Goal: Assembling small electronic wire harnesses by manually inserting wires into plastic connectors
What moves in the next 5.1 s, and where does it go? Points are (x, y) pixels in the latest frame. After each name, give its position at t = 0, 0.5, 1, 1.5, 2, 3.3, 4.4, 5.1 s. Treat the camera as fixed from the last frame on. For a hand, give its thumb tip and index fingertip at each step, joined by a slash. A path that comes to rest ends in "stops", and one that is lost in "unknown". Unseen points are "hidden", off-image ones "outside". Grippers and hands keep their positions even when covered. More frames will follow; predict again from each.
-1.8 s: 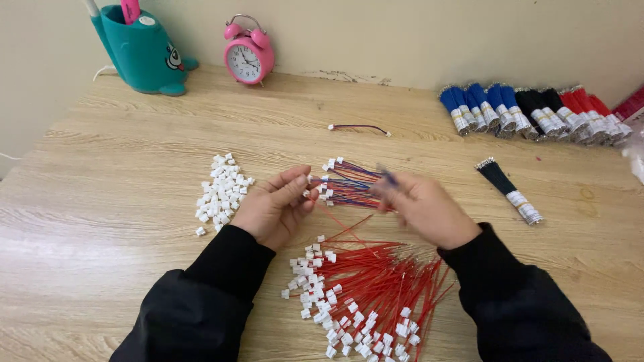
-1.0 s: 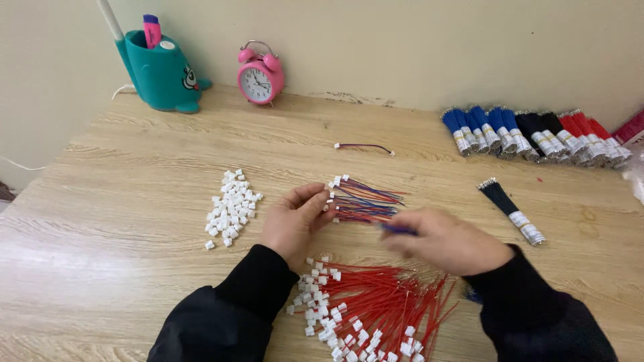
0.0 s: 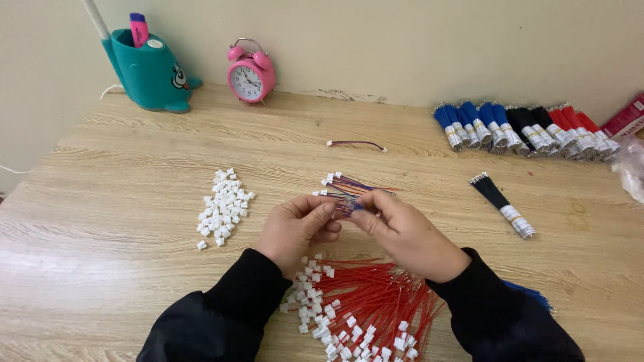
small bunch of blue wires: (359, 207) (365, 212) (374, 207) (373, 208) (370, 207) (363, 209) (369, 223) (356, 213)
red wire with white connector: (345, 248) (345, 248) (345, 248) (345, 248) (345, 248) (345, 248) (344, 233) (353, 239)
left hand: (333, 206)/(337, 204) (342, 212)/(344, 208) (332, 211)/(336, 204) (331, 211)/(338, 206) (331, 209)/(340, 206) (330, 203)/(330, 193) (324, 227)/(328, 214) (335, 225)/(335, 219)
right hand: (356, 214)/(350, 213) (358, 216)/(354, 216) (354, 214)/(352, 212) (351, 219)/(354, 217) (354, 214)/(359, 211) (356, 206)/(344, 209) (362, 234)/(363, 232) (360, 220)/(356, 226)

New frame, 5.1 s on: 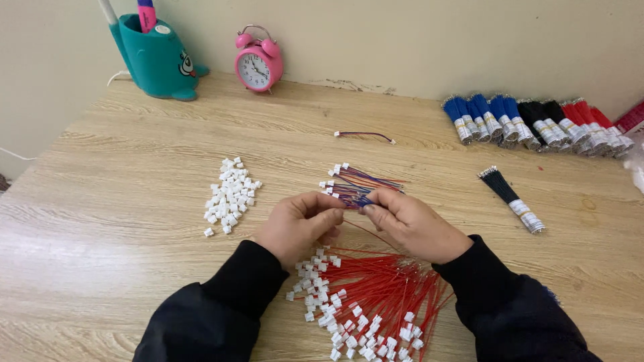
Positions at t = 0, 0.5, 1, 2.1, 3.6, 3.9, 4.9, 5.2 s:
small bunch of blue wires: (363, 203) (371, 205) (378, 203) (376, 206) (353, 212) (354, 212) (353, 217) (365, 207)
red wire with white connector: (360, 228) (355, 220) (352, 214) (354, 215) (342, 215) (342, 215) hidden hidden
red wire with white connector: hidden hidden hidden hidden (354, 257) (354, 247) (349, 229) (350, 226)
left hand: (342, 216)/(342, 209) (345, 212)/(346, 209) (336, 211)/(342, 205) (339, 209)/(346, 204) (333, 254)/(331, 248) (334, 253)/(334, 243) (342, 216)/(341, 212) (340, 216)/(342, 212)
right hand: (367, 211)/(362, 216) (357, 208)/(353, 211) (356, 211)/(356, 209) (361, 212)/(362, 217) (356, 217)/(353, 224) (357, 220)/(353, 228) (357, 226)/(353, 231) (351, 215)/(348, 217)

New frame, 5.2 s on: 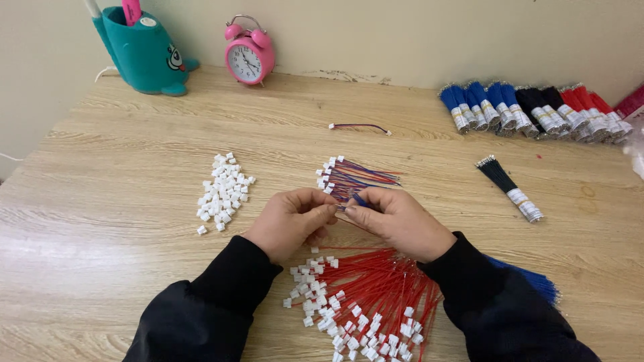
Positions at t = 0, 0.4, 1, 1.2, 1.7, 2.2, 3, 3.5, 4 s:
small bunch of blue wires: (360, 200) (365, 193) (371, 196) (372, 197) (371, 200) (370, 198) (379, 175) (351, 207) (346, 207)
red wire with white connector: (346, 219) (348, 217) (345, 210) (345, 210) (345, 211) (347, 208) (356, 205) hidden hidden
left hand: (336, 210)/(337, 205) (335, 209)/(338, 207) (332, 208)/(338, 202) (332, 208)/(337, 200) (331, 209)/(336, 202) (335, 204)/(338, 198) (325, 197)/(329, 187) (321, 252)/(326, 241) (324, 247)/(328, 238)
right hand: (347, 208)/(343, 211) (352, 203)/(347, 202) (351, 201)/(352, 204) (351, 205)/(353, 206) (353, 208)/(352, 209) (357, 205)/(361, 208) (372, 173)/(362, 174) (350, 211)/(347, 218) (351, 211)/(347, 217)

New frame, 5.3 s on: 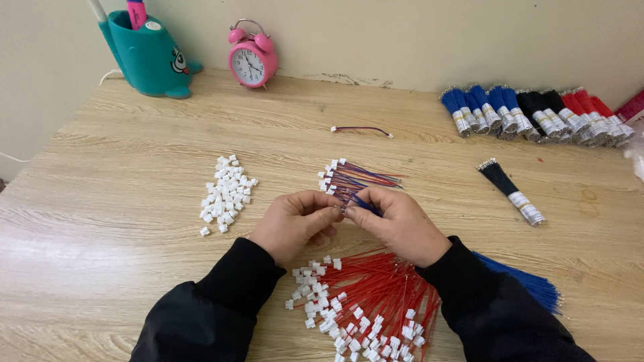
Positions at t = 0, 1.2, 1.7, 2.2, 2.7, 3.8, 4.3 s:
small bunch of blue wires: (365, 205) (370, 203) (369, 208) (359, 235) (364, 228) (359, 175) (365, 213)
red wire with white connector: hidden hidden hidden hidden (339, 231) (364, 240) (368, 226)
left hand: (339, 213)/(340, 206) (333, 205)/(337, 201) (340, 210)/(343, 204) (327, 201)/(328, 178) (331, 219)/(347, 214) (344, 228)/(348, 225) (358, 219)/(363, 208)
right hand: (350, 208)/(348, 210) (353, 208)/(356, 211) (353, 213)/(353, 212) (350, 252)/(350, 244) (351, 244)/(355, 245) (354, 182)/(355, 185) (370, 220)/(364, 218)

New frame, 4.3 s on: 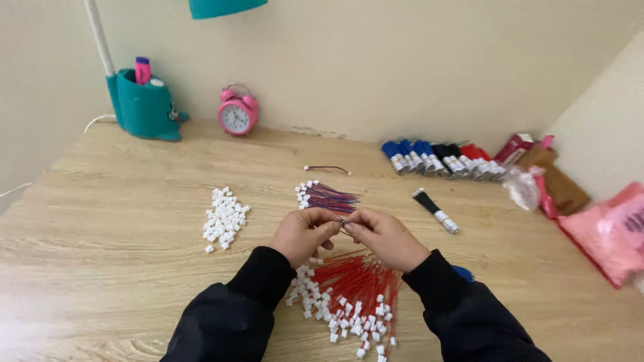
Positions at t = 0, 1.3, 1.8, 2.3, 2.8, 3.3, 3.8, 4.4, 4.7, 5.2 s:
small bunch of blue wires: (344, 222) hidden (338, 210) (346, 221) (354, 215) (356, 211) (349, 218) stops
red wire with white connector: (345, 233) (333, 231) (340, 214) (338, 220) stops
left hand: (338, 228)/(339, 222) (328, 224)/(320, 196) (321, 213)/(328, 205) (326, 225)/(327, 224) (322, 222)/(328, 219) (320, 223)/(323, 221) (322, 221)/(327, 222) (322, 222)/(326, 222) (320, 222)/(324, 223) (325, 223)/(327, 224)
right hand: (348, 227)/(343, 227) (329, 216)/(323, 221) (336, 212)/(343, 223) (338, 221)/(336, 226) (342, 218)/(340, 217) (349, 211)/(346, 214) (342, 223)/(342, 222) stops

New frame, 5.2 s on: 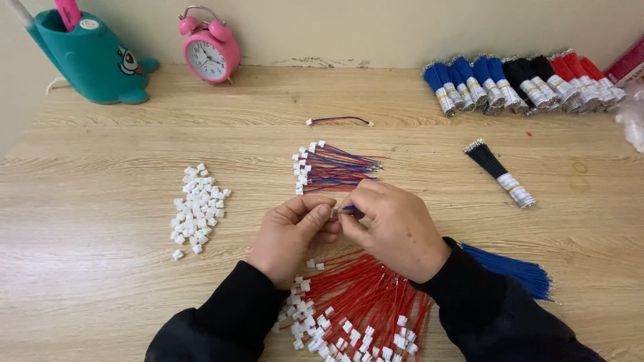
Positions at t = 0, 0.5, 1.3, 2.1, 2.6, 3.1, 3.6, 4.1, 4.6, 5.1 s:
small bunch of blue wires: (352, 210) (360, 193) (343, 235) (341, 212) (338, 217) (352, 210) (351, 206) stops
red wire with white connector: (339, 214) (339, 206) (331, 203) (331, 203) (331, 203) (331, 203) hidden hidden hidden hidden
red wire with white connector: hidden hidden (328, 251) (332, 220) (334, 226) (336, 230) (327, 212) stops
left hand: (327, 207)/(333, 204) (313, 191)/(315, 186) (317, 259)/(325, 248) (328, 225)/(329, 209) (331, 224)/(331, 211) (326, 219)/(325, 214) (315, 211)/(321, 195) (316, 214)/(319, 197) (317, 213)/(317, 196) (326, 211)/(323, 195)
right hand: (340, 213)/(348, 215) (351, 192)/(342, 189) (341, 249)/(347, 245) (340, 217)/(330, 216) (336, 223)/(325, 227) (338, 219)/(331, 216) (332, 214)/(333, 210) (335, 216)/(337, 215) (334, 214)/(339, 215) (335, 210)/(335, 209)

